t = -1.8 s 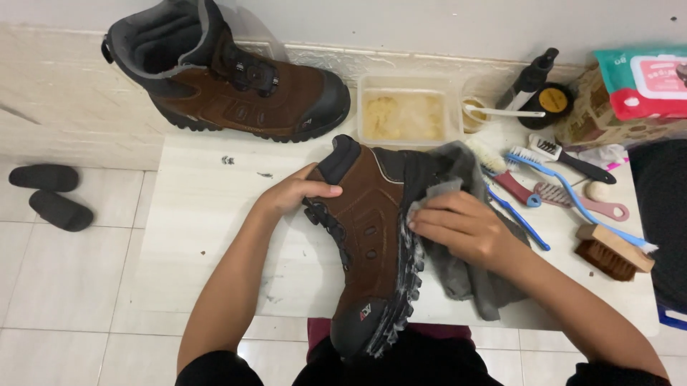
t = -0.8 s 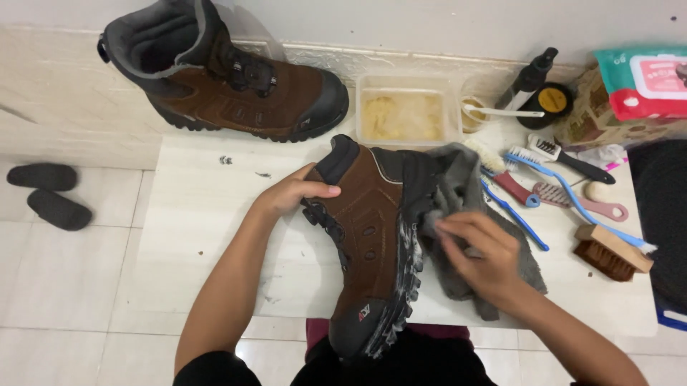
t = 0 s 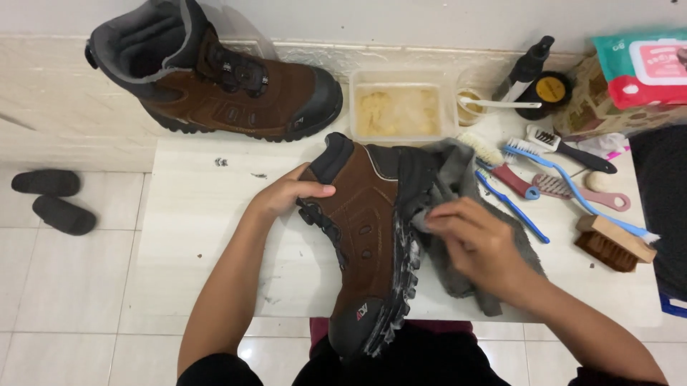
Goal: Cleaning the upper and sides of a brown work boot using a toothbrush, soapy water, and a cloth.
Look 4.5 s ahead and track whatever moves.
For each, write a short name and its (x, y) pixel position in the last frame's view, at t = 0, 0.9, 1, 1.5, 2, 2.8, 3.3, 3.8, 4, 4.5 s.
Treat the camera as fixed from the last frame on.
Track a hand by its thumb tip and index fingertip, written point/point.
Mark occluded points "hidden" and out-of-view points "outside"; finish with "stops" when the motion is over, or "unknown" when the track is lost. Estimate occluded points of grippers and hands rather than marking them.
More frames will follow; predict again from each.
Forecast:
grey cloth: (470, 225) (473, 228) (471, 231) (457, 248) (467, 232) (469, 235) (463, 235) (461, 237) (460, 244) (460, 248)
right hand: (435, 222)/(427, 227) (404, 228)/(389, 250) (396, 266)/(385, 292) (422, 225)/(411, 237) (425, 262)/(414, 275) (430, 278)/(426, 272) (451, 273)/(452, 267) (420, 290)/(411, 282) (413, 323)/(400, 317) (419, 313)/(414, 304)

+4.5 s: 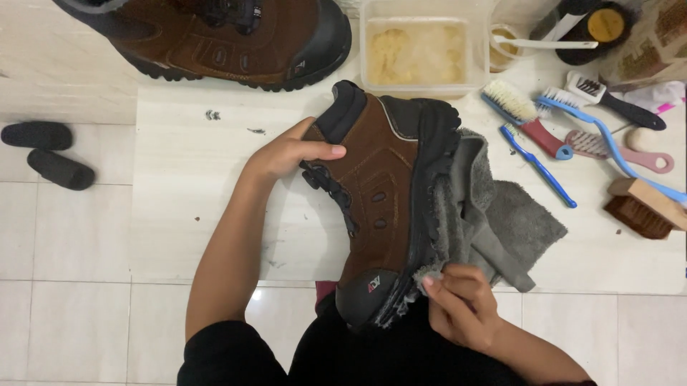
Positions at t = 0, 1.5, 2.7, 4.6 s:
grey cloth: (485, 217) (473, 225) (479, 238) (480, 257)
right hand: (435, 284)/(431, 277) (436, 261)/(411, 260) (438, 303)/(430, 292) (385, 359)/(371, 352)

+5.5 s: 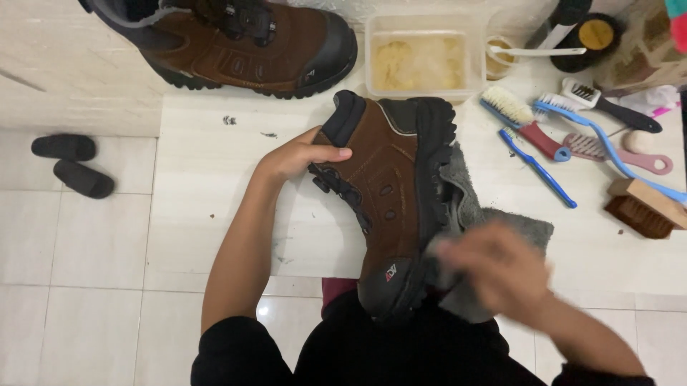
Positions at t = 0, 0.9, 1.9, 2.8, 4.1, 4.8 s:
grey cloth: (481, 231) (501, 241) (500, 246) (489, 230) (490, 220) (490, 220)
small blue toothbrush: (538, 168) (538, 168) (538, 168) (538, 168) (463, 69) (478, 61)
right hand: (463, 252)/(446, 259) (430, 159)/(419, 171) (449, 204)/(429, 218) (517, 193)/(503, 177) (480, 63)/(480, 68) (488, 70)/(489, 65)

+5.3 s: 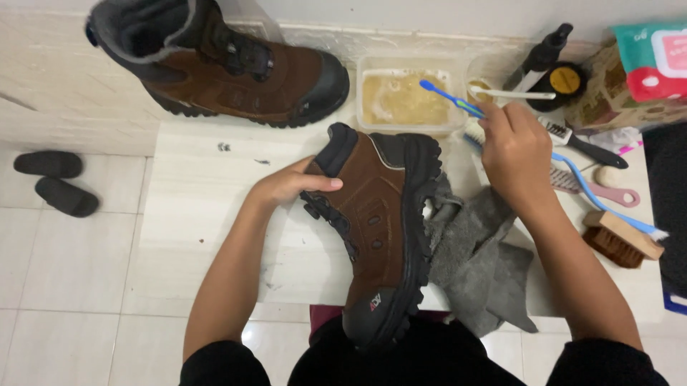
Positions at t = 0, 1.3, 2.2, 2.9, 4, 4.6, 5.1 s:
small blue toothbrush: (465, 105) (406, 316) (408, 313) (414, 319) (439, 234) (459, 204) (465, 175)
right hand: (477, 118)/(480, 112) (439, 279)/(463, 302) (459, 282)/(473, 306) (457, 284)/(469, 300) (450, 202)/(466, 217) (460, 182)/(472, 205) (464, 160)/(478, 183)

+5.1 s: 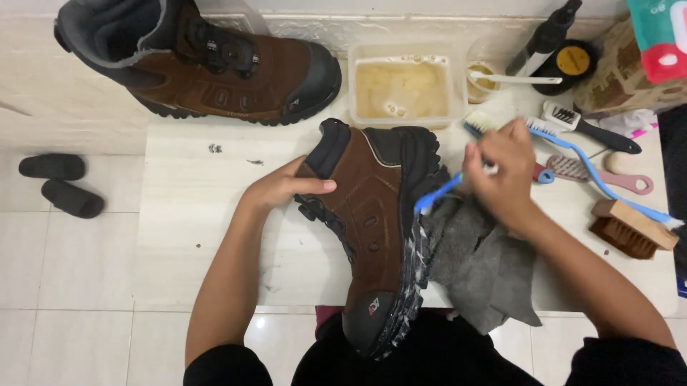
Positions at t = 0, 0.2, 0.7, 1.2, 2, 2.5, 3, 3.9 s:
small blue toothbrush: (457, 181) (443, 214) (439, 190) (441, 167) (459, 171) (475, 131) (448, 172) (444, 155)
right hand: (461, 156)/(476, 179) (447, 165)/(467, 188) (447, 147)/(465, 168) (444, 141)/(464, 161) (467, 129)/(484, 144) (483, 104)/(497, 125) (456, 130)/(470, 149) (453, 114)/(469, 137)

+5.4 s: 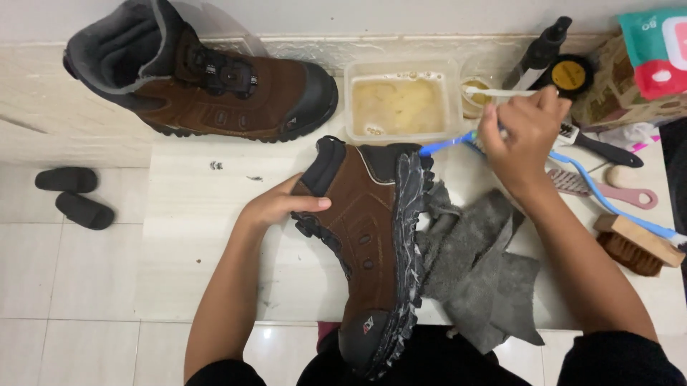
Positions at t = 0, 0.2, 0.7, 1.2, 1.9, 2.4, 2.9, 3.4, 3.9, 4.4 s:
small blue toothbrush: (467, 137) (465, 139) (467, 160) (451, 192) (429, 164) (448, 190) (438, 182) (430, 183) (429, 212) (442, 192)
right hand: (492, 104)/(500, 136) (493, 108)/(501, 134) (492, 124)/(504, 158) (483, 236)/(459, 196) (459, 187)/(451, 180) (478, 214)/(455, 189) (467, 216)/(446, 182) (465, 205)/(440, 186) (471, 241)/(438, 208) (478, 236)/(454, 198)

